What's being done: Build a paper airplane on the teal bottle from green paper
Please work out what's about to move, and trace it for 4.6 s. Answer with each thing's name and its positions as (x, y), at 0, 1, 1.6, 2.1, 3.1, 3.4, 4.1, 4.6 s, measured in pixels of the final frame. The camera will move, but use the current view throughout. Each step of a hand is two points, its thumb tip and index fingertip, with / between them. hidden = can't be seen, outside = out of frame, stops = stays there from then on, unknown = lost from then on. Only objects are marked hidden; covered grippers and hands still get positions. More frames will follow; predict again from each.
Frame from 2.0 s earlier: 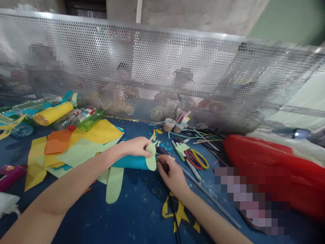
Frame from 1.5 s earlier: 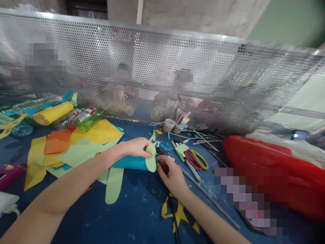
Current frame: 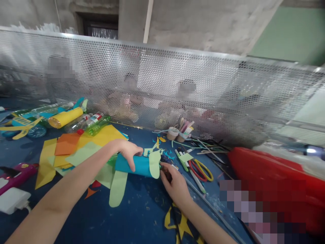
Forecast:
teal bottle airplane with green paper wings: (136, 165) (152, 154) (147, 149) (143, 141) (131, 143) stops
dark blue hot glue gun: (167, 159) (167, 159) (167, 159) (168, 161) (170, 165) (187, 160) (178, 150) (175, 155)
left hand: (134, 171)/(140, 158) (149, 163)/(155, 147) (153, 154)/(151, 135) (150, 141)/(145, 129) (156, 158)/(157, 153) (159, 164)/(155, 158) (156, 167)/(159, 169) (156, 149)/(157, 151)
right hand: (162, 171)/(160, 163) (178, 164)/(177, 150) (169, 164)/(178, 147) (166, 164)/(164, 157) (169, 177)/(169, 174) (182, 171)/(183, 170) (177, 154)/(177, 153) (174, 154)/(174, 153)

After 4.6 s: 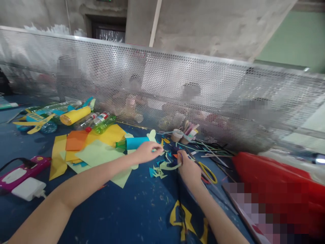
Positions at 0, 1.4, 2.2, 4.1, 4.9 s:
teal bottle airplane with green paper wings: (136, 143) (141, 145) (141, 144) (141, 139) (141, 139)
light green paper sheet: (104, 159) (104, 159) (104, 159) hidden (137, 173)
left hand: (162, 149)/(163, 151) (123, 148)/(129, 139) (123, 147)/(131, 137) unknown
right hand: (179, 155)/(178, 154) (159, 154)/(158, 147) (160, 155)/(159, 149) (157, 157)/(154, 155) (162, 169)/(161, 160)

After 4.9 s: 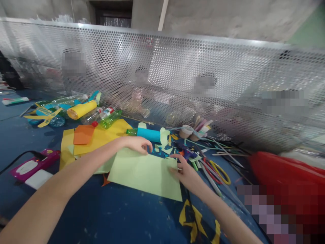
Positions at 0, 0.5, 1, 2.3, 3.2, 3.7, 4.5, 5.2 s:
light green paper sheet: (146, 174) (162, 177) (162, 173) (160, 167) (160, 168) (160, 168) (157, 168) (154, 165)
left hand: (148, 154)/(152, 152) (148, 192)/(154, 174) (149, 182)/(147, 178) (137, 165)/(134, 161) (138, 168)/(132, 160) (137, 165)/(132, 159) (133, 165)/(129, 161) (163, 179)/(164, 177)
right hand: (171, 167)/(169, 157) (183, 175)/(177, 170) (167, 190)/(165, 182) (178, 177)/(184, 175) (178, 178)/(182, 173) (182, 176)/(184, 173) (179, 179)/(184, 183) (179, 179)/(183, 183)

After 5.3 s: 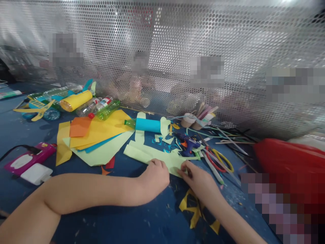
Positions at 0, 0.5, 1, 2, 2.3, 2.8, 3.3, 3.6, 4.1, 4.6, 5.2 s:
left hand: (159, 171)/(160, 166) (167, 191)/(156, 165) (167, 192)/(155, 165) (165, 193)/(155, 164) (164, 194)/(155, 165) (165, 193)/(155, 164) (166, 193)/(155, 164) (167, 196)/(153, 165) (170, 195)/(147, 164) (163, 181)/(136, 159) (139, 162)/(143, 163)
right hand: (180, 169)/(184, 173) (179, 169)/(184, 173) (180, 168)/(183, 173) (168, 178)/(159, 168) (169, 177)/(164, 172) (183, 187)/(180, 191) (170, 178)/(164, 168) (168, 180)/(161, 169) (170, 179)/(162, 171) (169, 181)/(162, 171) (167, 177)/(161, 171)

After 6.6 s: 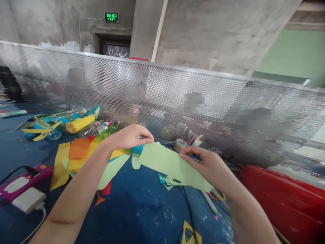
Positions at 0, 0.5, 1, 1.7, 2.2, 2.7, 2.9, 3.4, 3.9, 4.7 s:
light green paper sheet: (170, 165) (180, 167) (185, 180) (185, 184) (188, 185) (182, 183) (179, 184) (175, 178) (177, 169) (187, 177)
left hand: (153, 141)/(154, 145) (157, 147)/(155, 145) (160, 150)/(156, 152) (163, 152)/(160, 151) (166, 157)/(164, 155) (165, 157)/(163, 158) (169, 161)/(169, 161) (168, 158)/(168, 158) (170, 152)/(167, 153) (177, 153)/(175, 144)
right hand: (180, 154)/(180, 158) (186, 154)/(186, 158) (179, 156)/(178, 159) (180, 158)/(179, 162) (180, 159)/(177, 163) (176, 159)/(174, 163) (173, 163)/(172, 166) (173, 159)/(172, 161) (177, 156)/(174, 158) (187, 155)/(185, 157)

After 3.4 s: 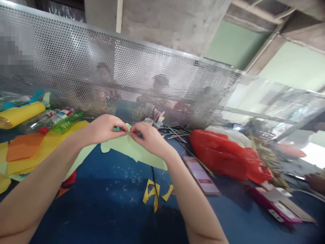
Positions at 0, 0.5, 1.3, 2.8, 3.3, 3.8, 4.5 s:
light green paper sheet: (135, 149) (135, 141) (141, 145) (140, 151) (129, 142) (131, 137) (132, 147)
left hand: (127, 133)/(129, 134) (127, 128)/(127, 129) (131, 126)/(132, 119) (129, 136)/(128, 138) (123, 126)/(123, 129) (115, 122)/(116, 124) (116, 107)/(131, 130)
right hand: (132, 133)/(132, 136) (134, 129)/(133, 132) (142, 126)/(141, 129) (132, 136)/(132, 139) (142, 130)/(142, 133) (160, 125)/(162, 127) (164, 119)/(162, 120)

